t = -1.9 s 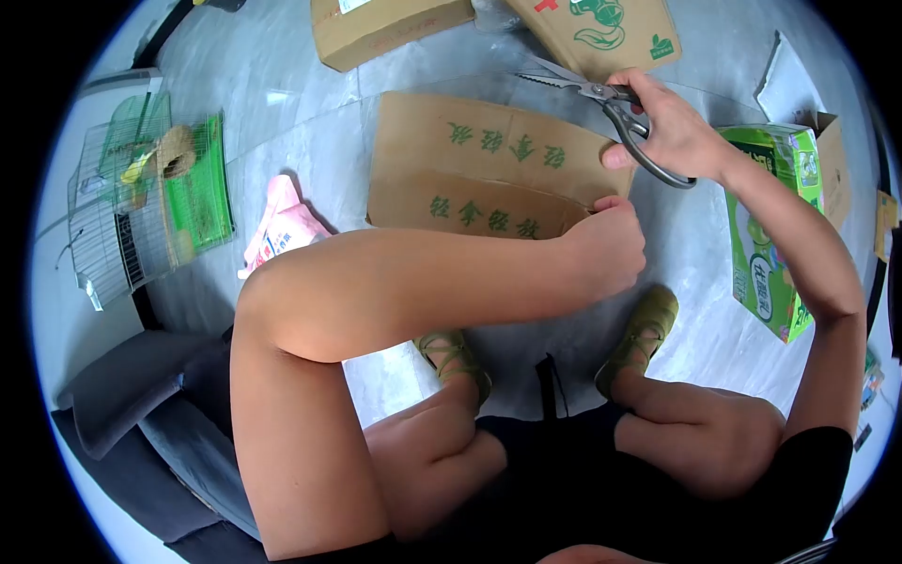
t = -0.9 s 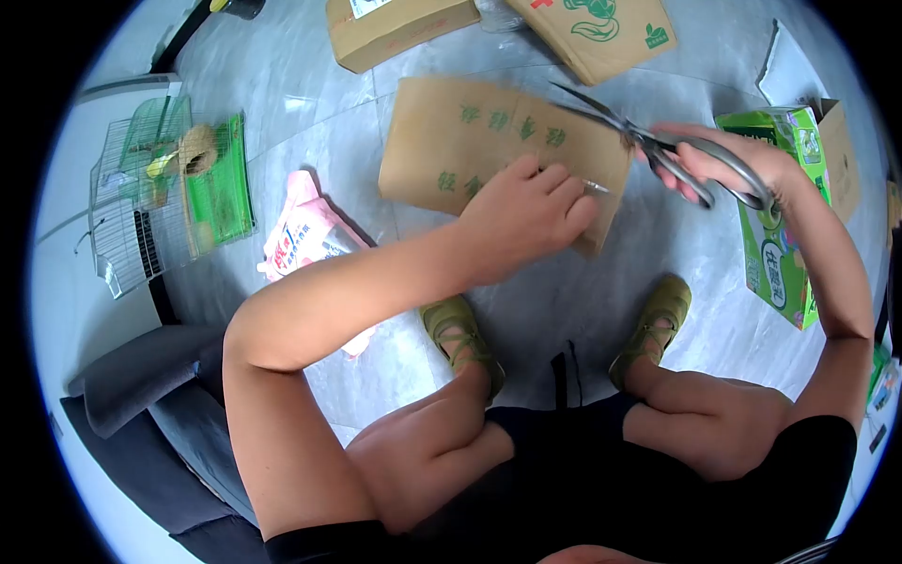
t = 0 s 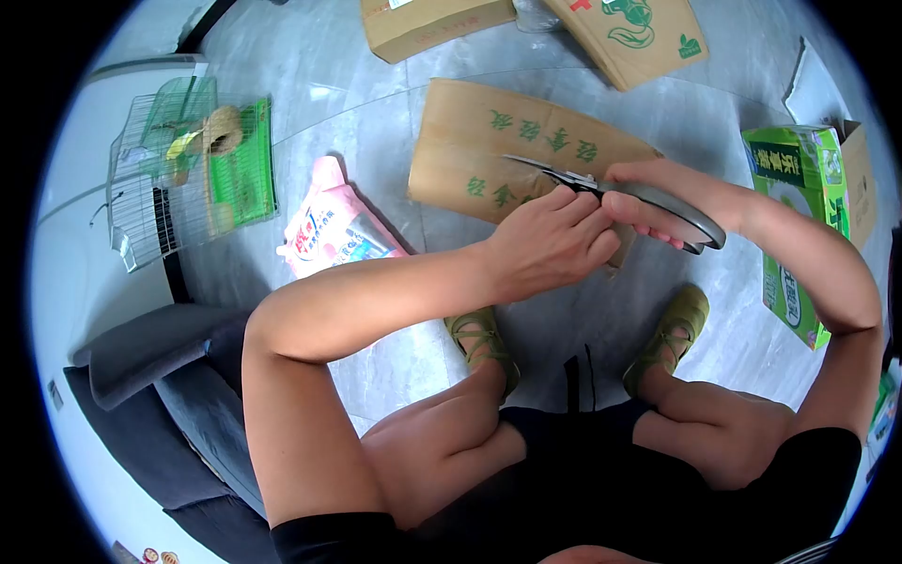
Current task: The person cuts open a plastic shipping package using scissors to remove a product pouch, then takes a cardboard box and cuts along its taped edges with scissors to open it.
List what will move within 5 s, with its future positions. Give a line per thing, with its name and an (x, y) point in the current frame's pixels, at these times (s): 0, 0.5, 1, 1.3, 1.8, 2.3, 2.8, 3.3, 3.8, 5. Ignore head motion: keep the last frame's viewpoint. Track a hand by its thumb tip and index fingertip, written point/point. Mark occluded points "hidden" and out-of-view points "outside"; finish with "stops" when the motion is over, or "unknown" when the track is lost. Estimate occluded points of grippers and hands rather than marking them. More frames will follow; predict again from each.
metal kitchen scissors: (620, 197) (620, 169) (616, 176) (561, 151) (483, 126) (574, 104) (568, 115) (589, 68) (596, 82) (719, 72)
cardboard box of sweet potatoes: (524, 164) (519, 163) (514, 179) (519, 183) (512, 180) (515, 181) (529, 166) (539, 153) (535, 166) (306, 152)
left hand: (584, 245)/(586, 244) (581, 247)/(579, 249) (558, 271)/(554, 278) (556, 271)/(557, 277) (568, 280)/(561, 283) (536, 311)/(560, 288) (523, 295)/(566, 286) (523, 314)/(569, 298) (453, 148)/(448, 85) (253, 191)/(247, 164)
right hand: (600, 199)/(632, 221) (597, 192)/(612, 174) (598, 144)/(636, 216) (520, 124)/(553, 187) (447, 83)/(475, 153) (563, 154)/(573, 71) (574, 159)/(560, 89) (594, 113)/(576, 71) (585, 121)/(579, 75) (699, 68)/(698, 65)

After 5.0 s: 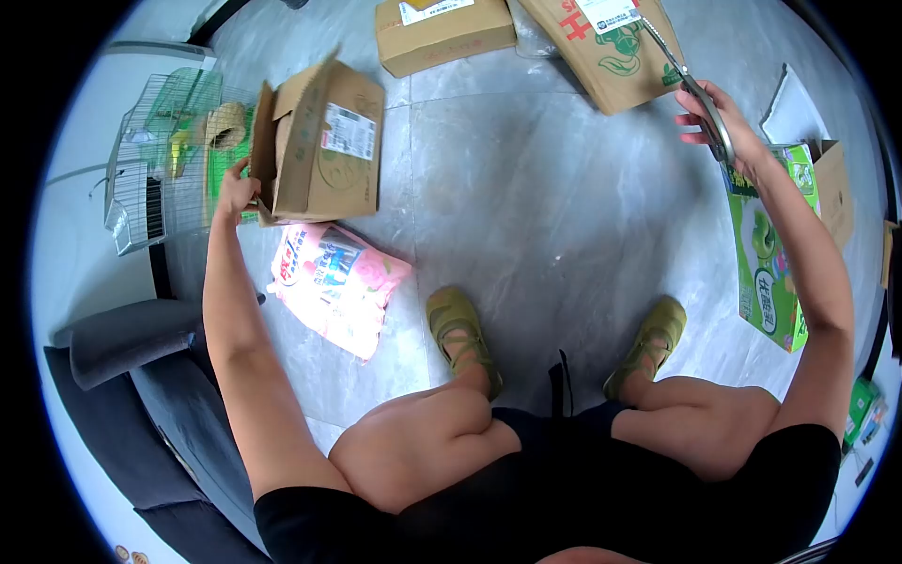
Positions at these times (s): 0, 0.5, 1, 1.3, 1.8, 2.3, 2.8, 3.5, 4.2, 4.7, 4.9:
metal kitchen scissors: (696, 96) (709, 61) (732, 55) (711, 56) (692, 72) (681, 71) (673, 78) (719, 96) (672, 135) (679, 174) (673, 176)
cardboard box of sweet potatoes: (318, 147) (297, 148) (301, 130) stops
cardboard box with red and green logo: (615, 42) (615, 42) (615, 42) (615, 42) (599, 21) (555, 86) (539, 91) (570, 70) (491, 82) (497, 82) (498, 85)
left hand: (255, 184)/(251, 158) (260, 182)/(247, 168) (251, 160)/(223, 147) outside outside (474, 144)/(451, 75) (466, 150)/(448, 47) (546, 92)/outside (507, 112)/(476, 13) (510, 117)/(487, 21) (523, 126)/(494, 39)
right hand: (677, 92)/(678, 90) (690, 54)/(697, 53) (713, 33)/(730, 40) (694, 27)/(701, 43) (679, 50)/(674, 63) (660, 60)/(672, 67) (659, 67)/(653, 75) (715, 76)/(699, 95) (697, 114)/(629, 148) (684, 142)/(652, 205) (669, 165)/(647, 205)

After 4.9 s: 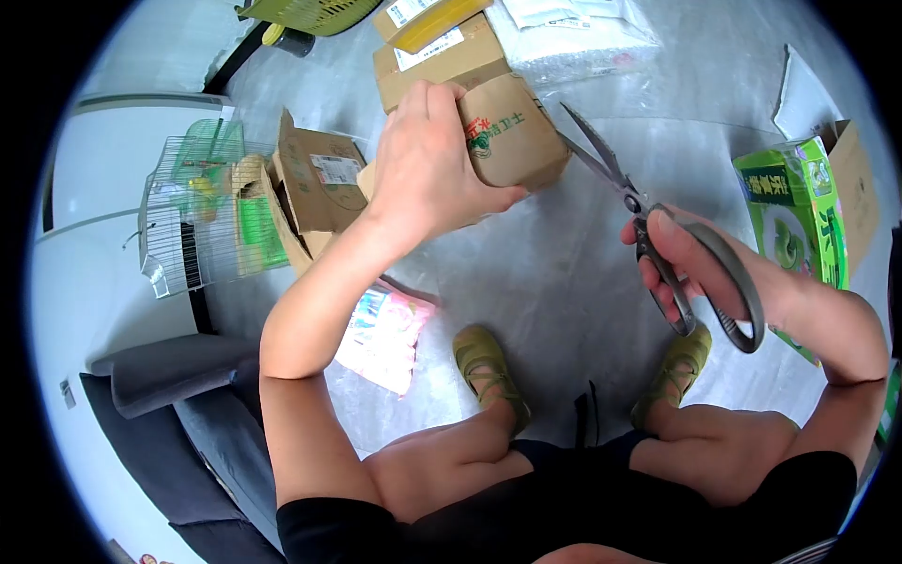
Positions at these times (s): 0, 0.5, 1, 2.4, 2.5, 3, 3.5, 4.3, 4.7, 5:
metal kitchen scissors: (654, 223) (658, 121) (683, 67) (517, 43) (542, 36) (637, 57) (646, 115) (586, 124) (586, 109) (629, 110)
cardboard box with red and green logo: (476, 144) (517, 192) (488, 144) (477, 144) (481, 141) (480, 139) (483, 200) (455, 167) (451, 167) (469, 178)
left hand: (507, 183)/(462, 99) (554, 233)/(561, 150) (507, 174)/(490, 92) (478, 154)/(447, 90) (493, 147)/(456, 83) (499, 156)/(465, 83) (437, 223)/(510, 157) (500, 231)/(533, 197) (500, 234)/(542, 162) (499, 248)/(525, 169)
right hand: (642, 217)/(633, 253) (631, 145)/(636, 130) (743, 104)/(659, 20) (534, 9)/outside outside (598, 95)/(677, 105) (659, 150)/(643, 97) (627, 135)/(585, 96) (615, 107)/(605, 90) (623, 138)/(636, 113)

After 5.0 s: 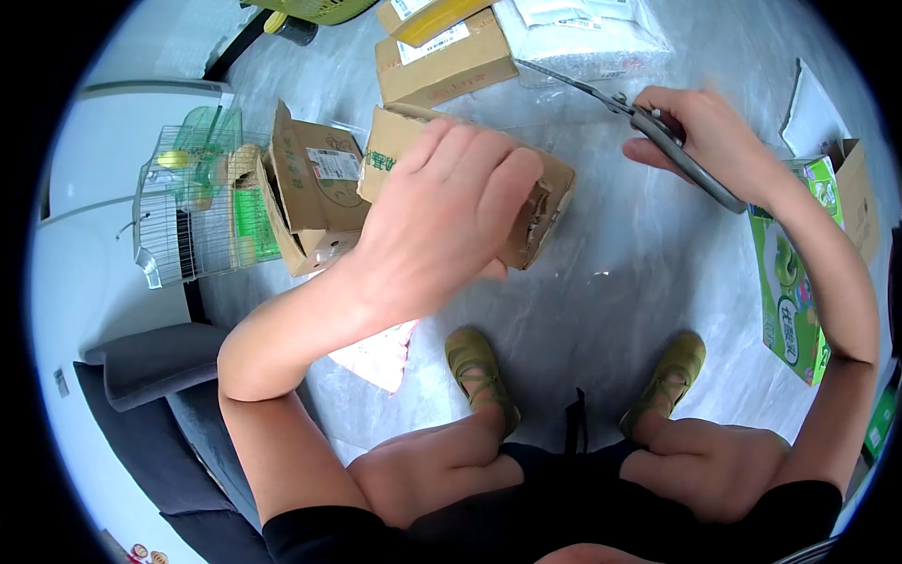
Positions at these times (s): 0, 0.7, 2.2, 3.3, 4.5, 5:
metal kitchen scissors: (641, 121) (546, 124) (738, 111) (676, 72) (780, 114) (775, 114)
cardboard box with red and green logo: (468, 183) (469, 188) (571, 191) (541, 178) (576, 181) (587, 173)
left hand: (496, 261)/(529, 182) (427, 246)/(425, 186) (539, 176)/(538, 186) (572, 294)/(567, 156) (545, 325)/(540, 325) (523, 210)/(538, 140)
right hand: (633, 151)/(648, 125) (515, 173)/(541, 126) (762, 163)/(734, 93) (644, 91)/(654, 93) (697, 91)/(713, 86) (726, 88)/(732, 98)

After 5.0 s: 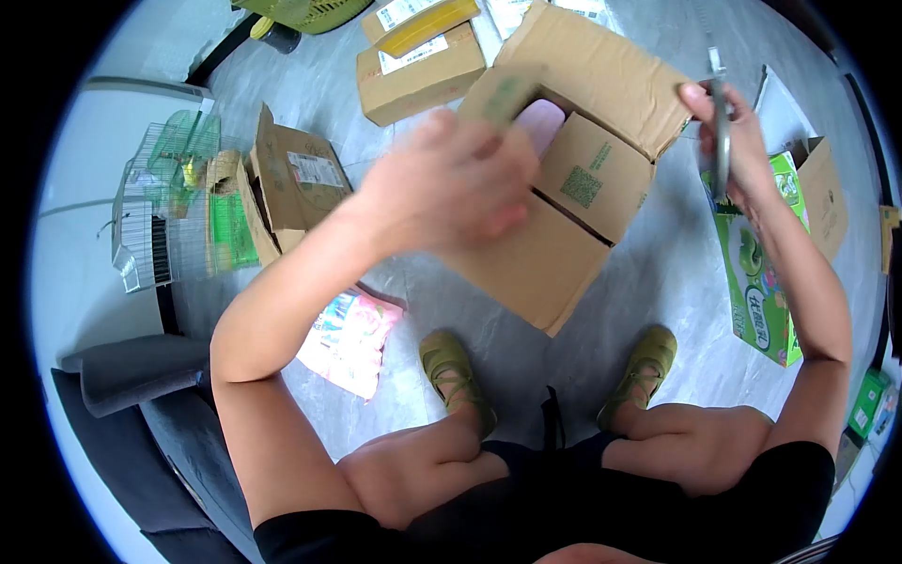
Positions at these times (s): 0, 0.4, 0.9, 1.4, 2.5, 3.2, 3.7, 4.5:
metal kitchen scissors: (719, 102) (606, 101) (758, 142) (689, 262) (700, 294) stops
cardboard box with red and green logo: (555, 169) (544, 158) (574, 160) (571, 147) (571, 147) (571, 147) (571, 147) (564, 160)
pink bottle with green cap: (538, 124) (538, 124) (538, 124) (558, 110) hidden (724, 69) (723, 78) (723, 78)
pink bottle with green cap: hidden hidden (613, 150) (613, 150) (613, 150) hidden hidden (577, 135)
left hand: (497, 203)/(511, 138) (485, 196)/(450, 97) (488, 170)/(517, 107) (541, 133)/(531, 95) unknown
right hand: (681, 88)/(689, 98) (567, 111)/(588, 83) (721, 160)/(723, 164) (679, 254)/(693, 235) unknown

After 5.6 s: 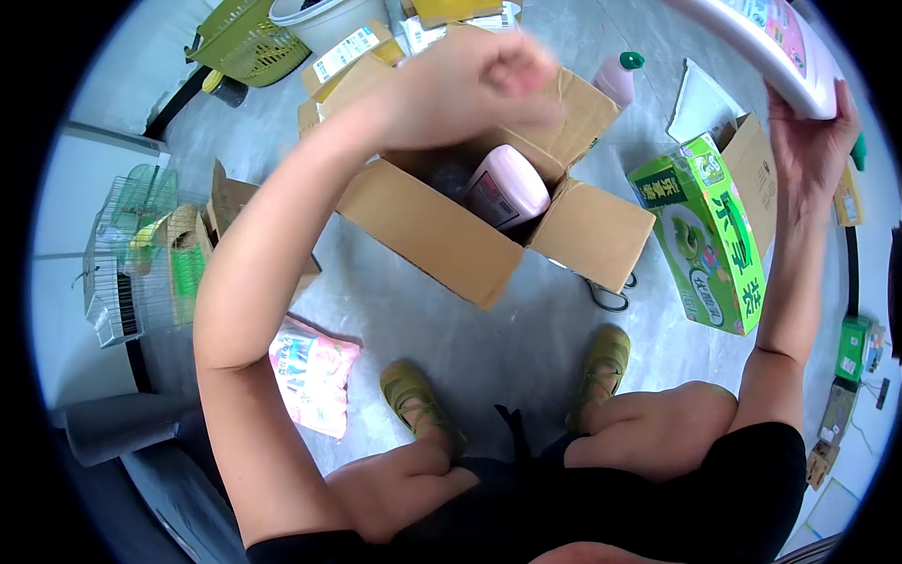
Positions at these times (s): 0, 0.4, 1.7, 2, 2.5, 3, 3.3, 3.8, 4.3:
cardboard box with red and green logo: (476, 186) (476, 186) (476, 186) (466, 213) (470, 138) (610, 42) (710, 89) (769, 161) (769, 156)
pink bottle with green cap: (768, 42) (679, 80) (634, 80) stops
pink bottle with green cap: (507, 188) (521, 196) (726, 30) (755, 55) (636, 91) (641, 96) (644, 99) (649, 105) (649, 105)
left hand: (532, 119)/(545, 84) (487, 201)/(513, 175) (506, 117)/(516, 46) (427, 280)/(464, 195) (468, 221)/(447, 207) (590, 136)/(595, 124) (708, 93)/(745, 68) (540, 183)/(569, 168) (513, 238)/(541, 220)
right hand: (834, 83)/(808, 54) (688, 64)/(698, 71) (794, 52)/(753, 21) (768, 57)/(775, 57) (641, 71)/(640, 77) (721, 128)/(677, 40) (778, 49)/(776, 45) (786, 205)/(786, 181) (671, 179)/(676, 132)

